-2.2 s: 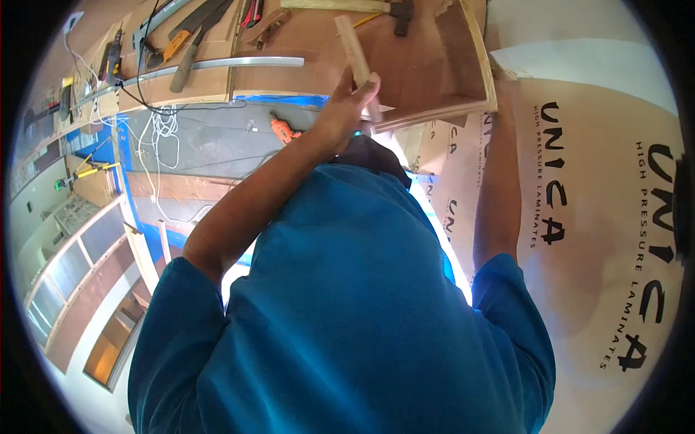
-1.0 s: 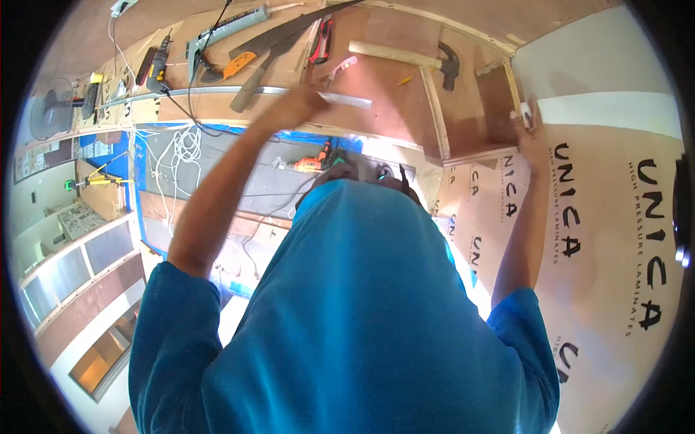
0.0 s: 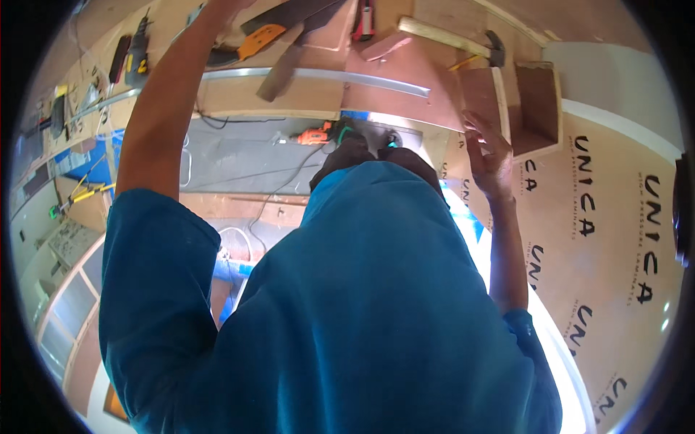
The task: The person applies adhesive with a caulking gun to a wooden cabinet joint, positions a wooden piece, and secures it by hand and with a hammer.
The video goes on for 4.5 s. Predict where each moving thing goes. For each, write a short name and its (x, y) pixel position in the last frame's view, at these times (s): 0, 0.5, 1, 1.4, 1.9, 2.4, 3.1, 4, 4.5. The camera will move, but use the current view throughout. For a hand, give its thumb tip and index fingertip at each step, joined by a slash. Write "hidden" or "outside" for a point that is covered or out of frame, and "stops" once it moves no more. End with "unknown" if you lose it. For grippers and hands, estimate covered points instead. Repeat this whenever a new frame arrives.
U-shaped plywood box frame: (517, 109) (517, 109) (517, 109) (517, 109) (517, 109) (484, 74) (486, 77) stops
grey caulking gun with adhesive tube: (198, 15) (238, 44) (543, 165) (561, 181) (578, 213) (569, 165) (529, 124) (523, 117) (529, 139)
left hand: outside (175, 2)/outside (585, 61)/(613, 68) (467, 175)/(522, 165) (515, 235)/(519, 210) (507, 197)/(514, 177) (483, 147)/(480, 142) (471, 144)/(463, 140) (479, 160)/(472, 157)
right hand: (471, 133)/(470, 114) (427, 101)/(419, 83) (524, 169)/(500, 85) (542, 166)/(537, 149) (554, 186)/(532, 155) (536, 140)/(556, 135) (520, 126)/(554, 130) stops

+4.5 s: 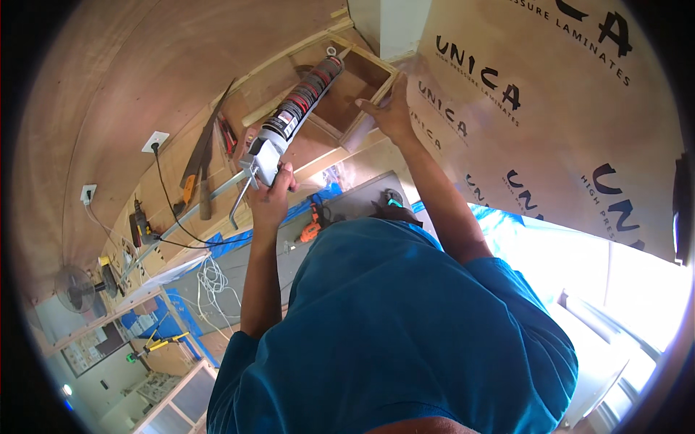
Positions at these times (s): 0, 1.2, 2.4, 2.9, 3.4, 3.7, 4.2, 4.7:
grey caulking gun with adhesive tube: (287, 119) (305, 136) (300, 145) (292, 158) (281, 168) (281, 164) (270, 173) (265, 185)
left hand: (287, 165)/(283, 168) (297, 187)/(294, 186) (282, 200)/(277, 195) (274, 211)/(270, 208) (261, 218)/(261, 219) (264, 214)/(264, 212) (253, 224)/(251, 220) (246, 237)/(245, 237)
right hand: (359, 102)/(394, 71) (363, 112)/(396, 78) (365, 115)/(392, 86) (355, 132)/(391, 100) (356, 132)/(385, 109) (353, 138)/(379, 117) stops

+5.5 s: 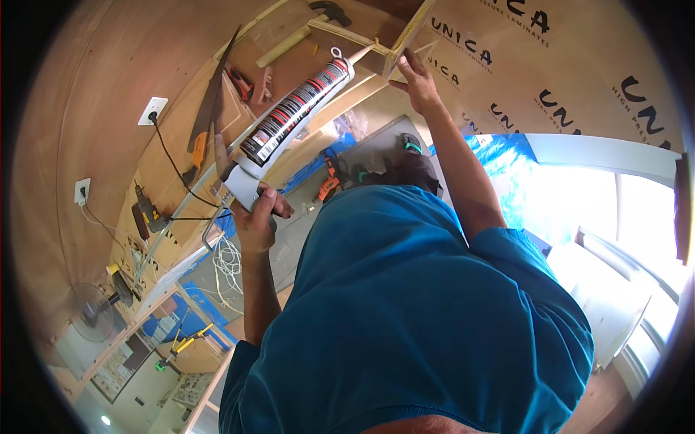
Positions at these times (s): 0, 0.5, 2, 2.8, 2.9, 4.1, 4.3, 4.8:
grey caulking gun with adhesive tube: (282, 125) (277, 120) (319, 139) (301, 134) (302, 134) (254, 110) (248, 109) (247, 111)
left hand: (269, 191)/(270, 193) (264, 186)/(262, 187) (293, 214)/(278, 197) (288, 206)/(279, 199) (289, 207)/(280, 200) (253, 172)/(247, 171) (254, 169)/(248, 168) (253, 170)/(250, 174)

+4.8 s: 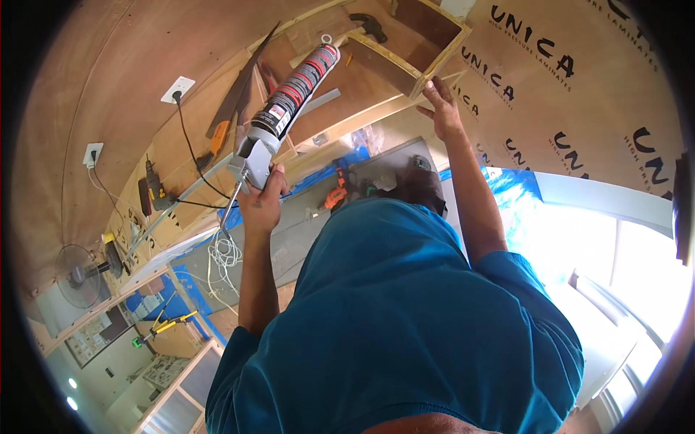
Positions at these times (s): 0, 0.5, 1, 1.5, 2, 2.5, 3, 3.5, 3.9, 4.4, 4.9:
grey caulking gun with adhesive tube: (283, 106) (300, 114) (318, 134) (313, 130) (305, 118) (289, 102) (285, 99) (357, 43) (383, 38) (391, 55) (379, 74)
left hand: (279, 166)/(276, 169) (284, 180)/(280, 182) (299, 199)/(294, 201) (297, 196)/(292, 195) (286, 186)/(279, 184) (279, 162)/(275, 164) (278, 161)/(272, 162) (335, 102)/(330, 103) (359, 93)/(355, 101) (369, 104)/(362, 105) (348, 131)/(344, 132)

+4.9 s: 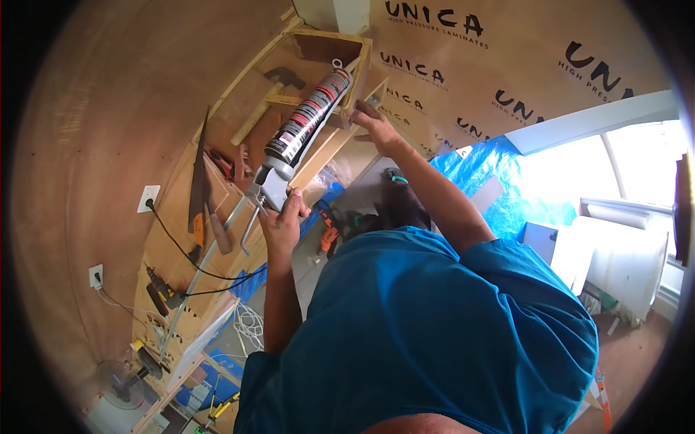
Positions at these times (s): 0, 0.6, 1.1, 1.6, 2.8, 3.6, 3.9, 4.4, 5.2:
grey caulking gun with adhesive tube: (301, 127) (297, 137) (303, 127) (299, 135) (258, 100) (265, 93) (188, 149) (173, 244) (185, 234)
left hand: (295, 190)/(293, 192) (293, 198)/(288, 200) (297, 189)/(298, 192) (299, 198)/(295, 201) (273, 153)/(271, 155) (274, 143)/(271, 146) (208, 183)/(209, 169) (188, 284)/(189, 263) (184, 279)/(185, 285)
right hand: (353, 112)/(351, 104) (352, 113)/(353, 103) (352, 112)/(352, 103) (352, 112)/(357, 103) (346, 116)/(357, 100) (349, 116)/(357, 104) (348, 125)/(357, 108) (412, 153)/(409, 150) (424, 148)/(419, 148)

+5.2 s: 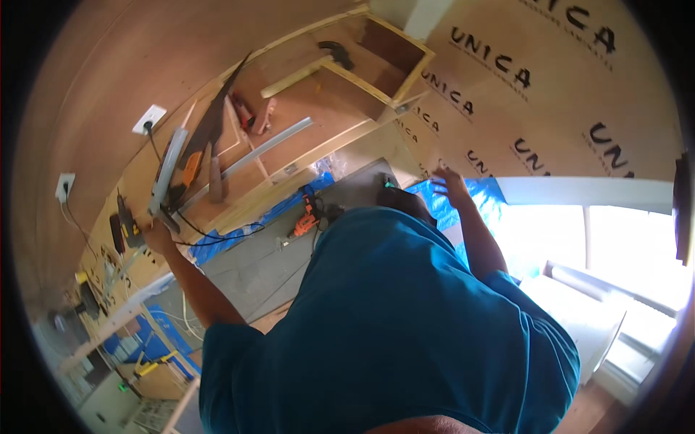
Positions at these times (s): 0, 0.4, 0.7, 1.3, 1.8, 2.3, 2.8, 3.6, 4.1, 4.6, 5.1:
U-shaped plywood box frame: (380, 65) (375, 67) (370, 72) (396, 40) (506, 97) (499, 104) (487, 100) (469, 106) (464, 102) (461, 99) (459, 97)
left hand: (151, 220)/(149, 227) (334, 120)/(332, 113) (350, 114)/(348, 107) (364, 97)/(374, 83) (440, 155)/(445, 156) (415, 171)/(422, 172) (426, 168)/(434, 168) (423, 171)/(430, 170) (422, 168)/(428, 168) (450, 118)/(446, 114) (447, 155)/(449, 154)
right hand: (434, 167)/(428, 165) (420, 83)/(421, 72) (412, 87)/(405, 65) (479, 66)/(476, 49) (538, 115)/(525, 110) (529, 110)/(517, 109) (511, 108)/(506, 120) (492, 112)/(489, 124) (486, 107)/(480, 116) (482, 108)/(475, 112) (482, 105)/(474, 110)

